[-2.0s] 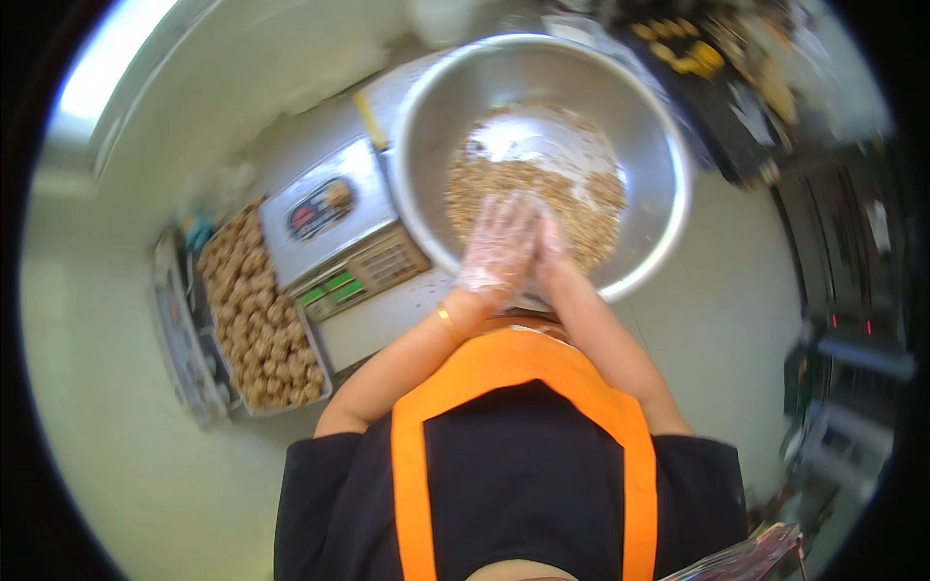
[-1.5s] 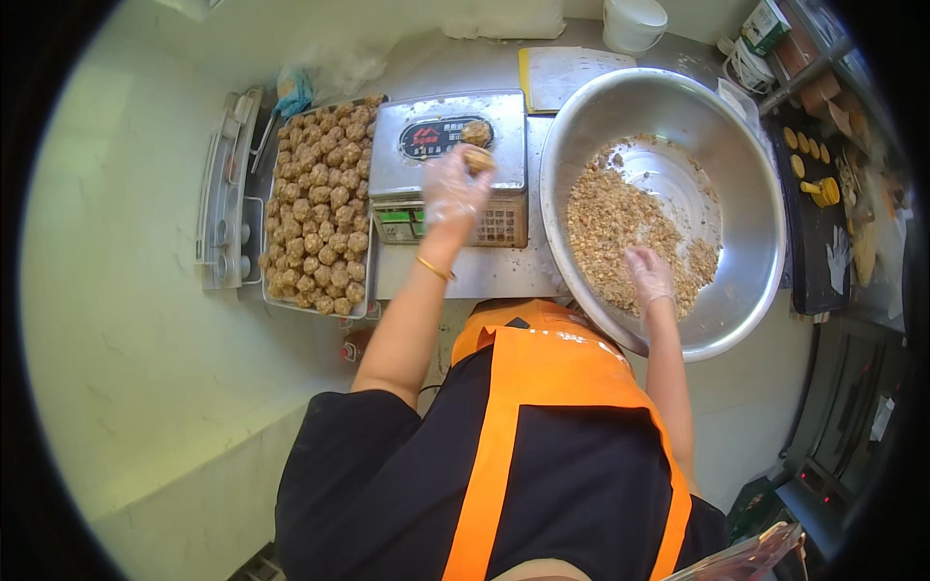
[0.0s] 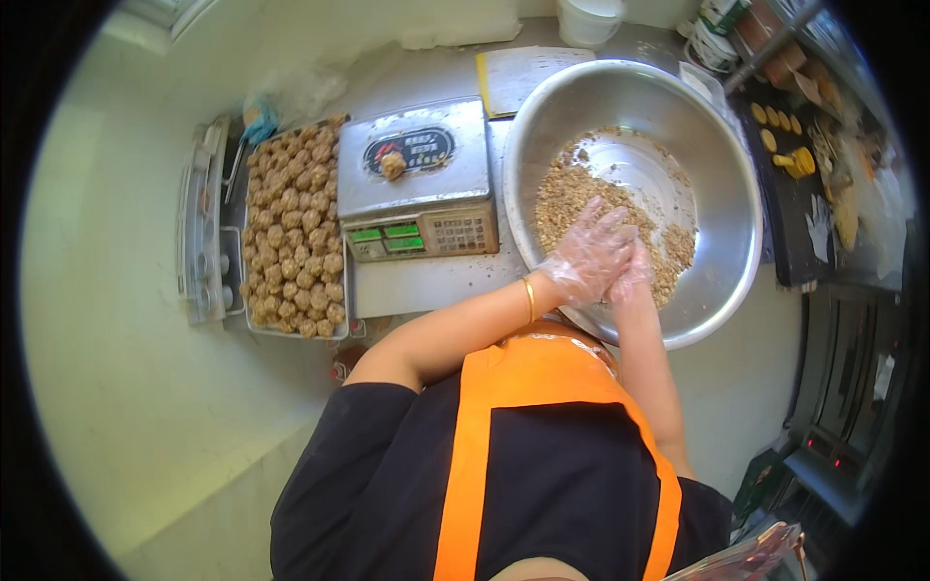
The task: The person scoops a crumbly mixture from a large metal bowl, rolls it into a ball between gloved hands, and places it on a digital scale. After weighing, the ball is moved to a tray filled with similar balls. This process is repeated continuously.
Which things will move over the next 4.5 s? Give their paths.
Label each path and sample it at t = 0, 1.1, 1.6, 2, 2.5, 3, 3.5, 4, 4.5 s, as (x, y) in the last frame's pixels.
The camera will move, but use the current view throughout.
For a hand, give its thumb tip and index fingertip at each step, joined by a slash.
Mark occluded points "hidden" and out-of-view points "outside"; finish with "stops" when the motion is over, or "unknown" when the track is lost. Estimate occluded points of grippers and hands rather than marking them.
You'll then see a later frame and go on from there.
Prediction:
nut mixture ball: hidden hidden hidden (622, 228) (626, 235) (630, 255) (641, 265) (626, 271) (625, 243)
left hand: (622, 271)/(632, 244) (284, 219)/(268, 219) (321, 175)/(314, 166) (598, 245)/(614, 215) (614, 259)/(625, 248) (613, 262)/(634, 231) (624, 272)/(653, 229) (609, 275)/(633, 247) (611, 265)/(627, 218)
right hand: (631, 226)/(611, 221) (584, 267)/(591, 237) (624, 222)/(623, 227) (646, 215)/(622, 207) (630, 222)/(619, 219) (624, 224)/(608, 215) (647, 225)/(617, 214) (632, 230)/(609, 225) (648, 219)/(601, 217)

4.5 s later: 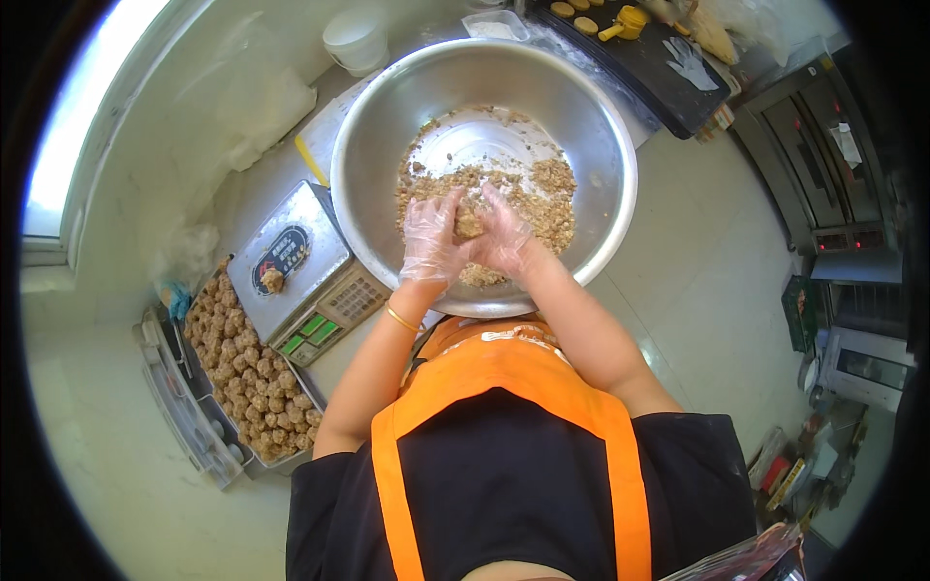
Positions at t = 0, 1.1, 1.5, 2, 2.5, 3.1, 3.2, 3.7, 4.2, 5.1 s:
nut mixture ball: (469, 222) (284, 255) (274, 249) stops
nut mixture ball: hidden hidden hidden hidden (471, 219) (469, 223) (469, 224) (467, 228) (476, 217) (460, 242)
left hand: (480, 245)/(465, 197) (304, 254)/(271, 242) (285, 283)/(267, 278) (211, 342)/(206, 352) (236, 282)/(228, 272) (479, 257)/(482, 215) (480, 253)/(474, 206) (474, 247)/(459, 201) (488, 241)/(471, 202) (474, 260)/(453, 213)
right hand: (488, 183)/(453, 209) (480, 226)/(491, 195) (487, 274)/(477, 242) (540, 234)/(536, 214) (481, 191)/(464, 199) (485, 197)/(462, 206) (482, 189)/(458, 207) (475, 187)/(454, 204) (487, 182)/(458, 208) (474, 199)/(441, 225)

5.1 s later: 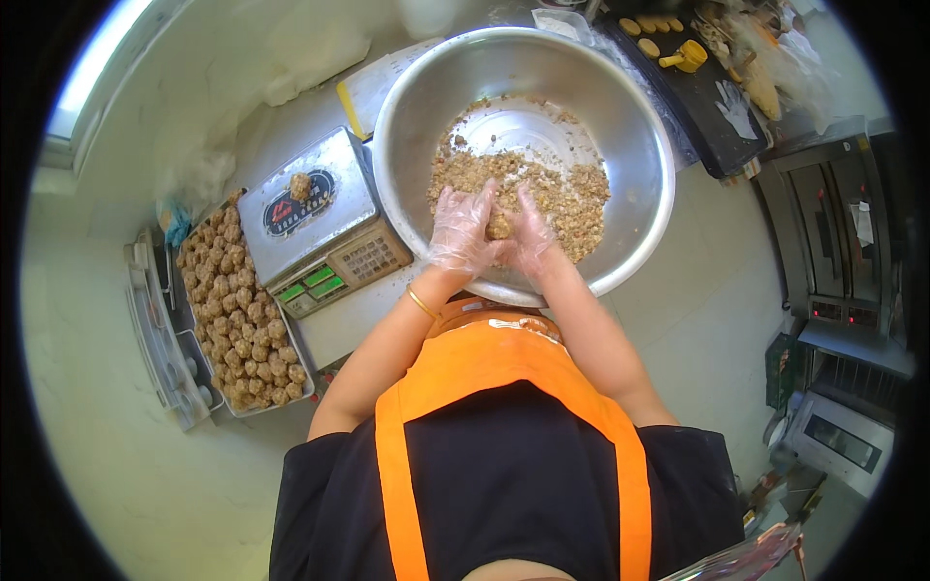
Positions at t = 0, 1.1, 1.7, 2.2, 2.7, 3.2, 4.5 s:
nut mixture ball: (299, 186) (299, 186) (268, 182) hidden hidden hidden hidden
nut mixture ball: (500, 222) (279, 224) stops
nut mixture ball: hidden hidden hidden (531, 212) (499, 209) hidden (521, 228)
left hand: (506, 244)/(497, 192) (294, 227)/(269, 211) (285, 185)/(276, 173) (231, 243)/(219, 236) (484, 235)/(490, 186) (535, 239)/(546, 198) (510, 246)/(515, 207)
right hand: (519, 184)/(478, 202) (545, 202)/(579, 179) (548, 221)/(548, 202) (546, 186)/(533, 191) (520, 178)/(501, 181) (553, 186)/(522, 189) (519, 186)/(489, 195)

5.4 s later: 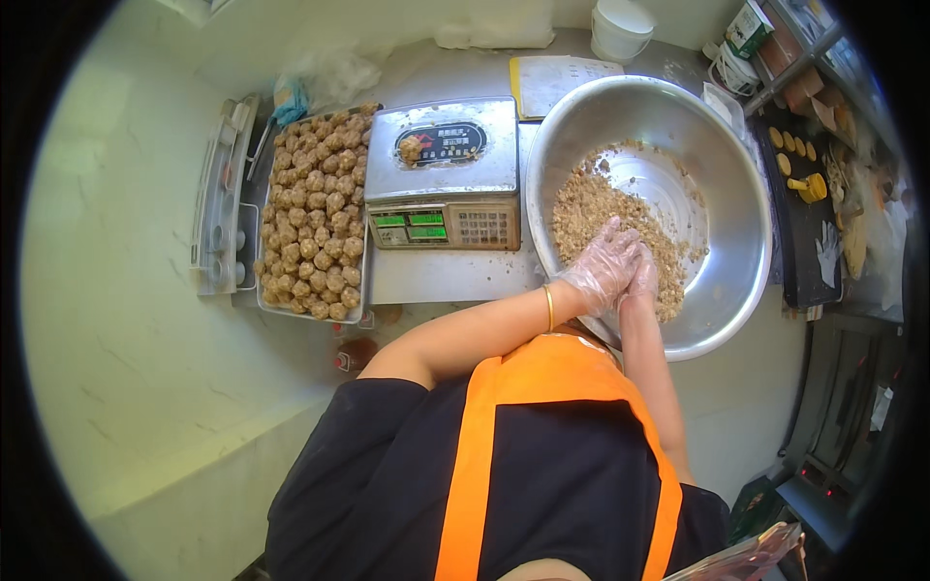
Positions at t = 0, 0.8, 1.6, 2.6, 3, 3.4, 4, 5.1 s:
left hand: (621, 280)/(635, 259) (463, 157)/(441, 124) (342, 169)/(329, 163) (408, 203)/(403, 191) (531, 218)/(536, 204) (626, 278)/(644, 246) (616, 289)/(643, 271) (615, 282)/(630, 235)
right hand: (641, 236)/(621, 236) (648, 245)/(642, 249) (631, 274)/(652, 266) (594, 262)/(598, 244) (643, 240)/(633, 244) (646, 245)/(623, 236) (640, 251)/(622, 240) (651, 240)/(604, 232)

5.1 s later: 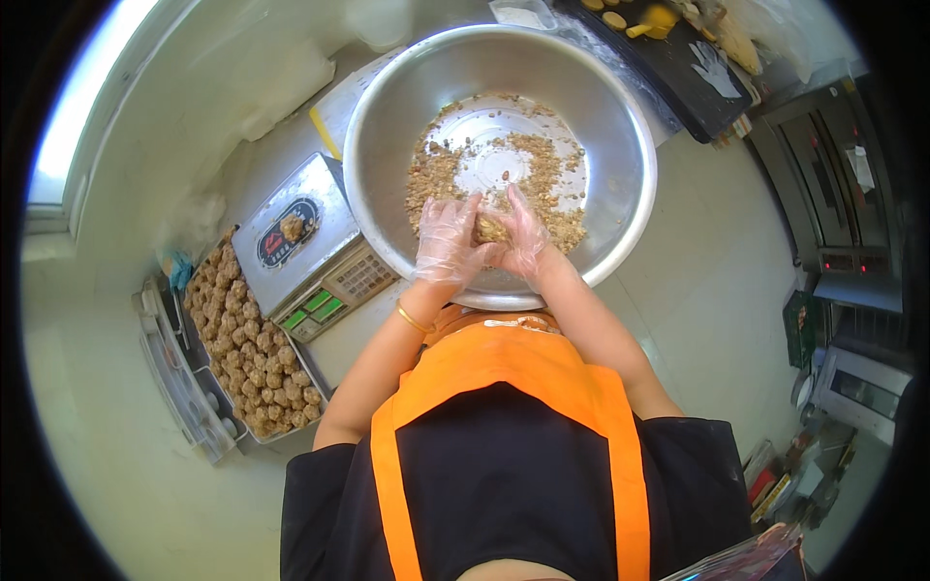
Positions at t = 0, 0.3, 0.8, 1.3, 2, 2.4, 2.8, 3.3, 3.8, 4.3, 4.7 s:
nut mixture ball: (491, 228) (475, 228) (446, 228) (365, 238) (283, 252) stops
nut mixture ball: hidden hidden hidden hidden hidden (458, 213) (471, 224) (487, 223) (495, 224) (496, 217) (497, 212)
left hand: (496, 249)/(482, 199) (503, 254)/(501, 222) (463, 237)/(439, 201) (314, 239)/(274, 222) (226, 296)/(218, 306) (229, 266)/(220, 264) (459, 217)/(457, 189) (471, 217)/(467, 202) (472, 217)/(475, 198) (496, 236)/(507, 196) (498, 237)/(487, 183)
right hand: (510, 186)/(464, 209) (496, 198)/(478, 207) (486, 184)/(454, 214) (515, 229)/(549, 194) (492, 205)/(505, 209) (488, 181)/(473, 190) (477, 192)/(466, 200) (486, 199)/(480, 203) (495, 197)/(483, 194) (507, 179)/(484, 184) (517, 177)/(469, 190)

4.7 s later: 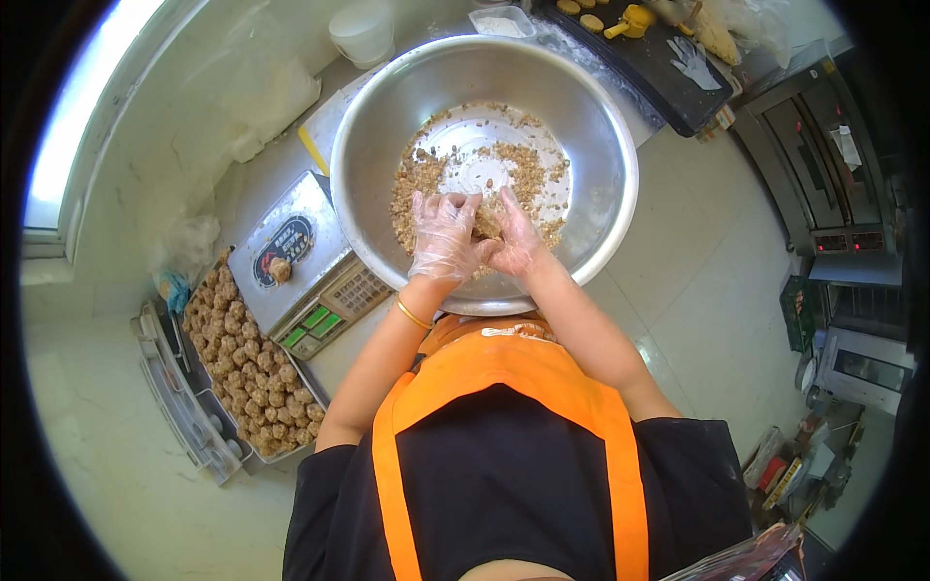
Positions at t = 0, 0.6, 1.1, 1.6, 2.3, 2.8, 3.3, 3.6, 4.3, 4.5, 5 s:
nut mixture ball: (280, 269) (280, 269) (280, 269) (280, 269) (303, 241) (461, 209) (475, 221) (475, 223) (484, 226) stops
nut mixture ball: (487, 218) (499, 218) (408, 214) (330, 215) (308, 229) (292, 241) stops
left hand: (489, 243)/(475, 191) (504, 244)/(490, 200) (495, 252)/(501, 219) (347, 219)/(311, 199) (318, 246)/(300, 227) (467, 230)/(453, 201) (474, 226)/(466, 215) (463, 221)/(460, 217) (476, 244)/(484, 199) (473, 243)/(483, 202) (483, 243)/(478, 198)
right hand: (504, 183)/(458, 199) (504, 188)/(474, 203) (498, 202)/(477, 208) (479, 220)/(471, 220) (481, 203)/(474, 208) (463, 182)/(449, 199) (478, 189)/(471, 197) (472, 189)/(465, 207) (489, 188)/(461, 200) (486, 189)/(461, 198) (486, 187)/(465, 192)

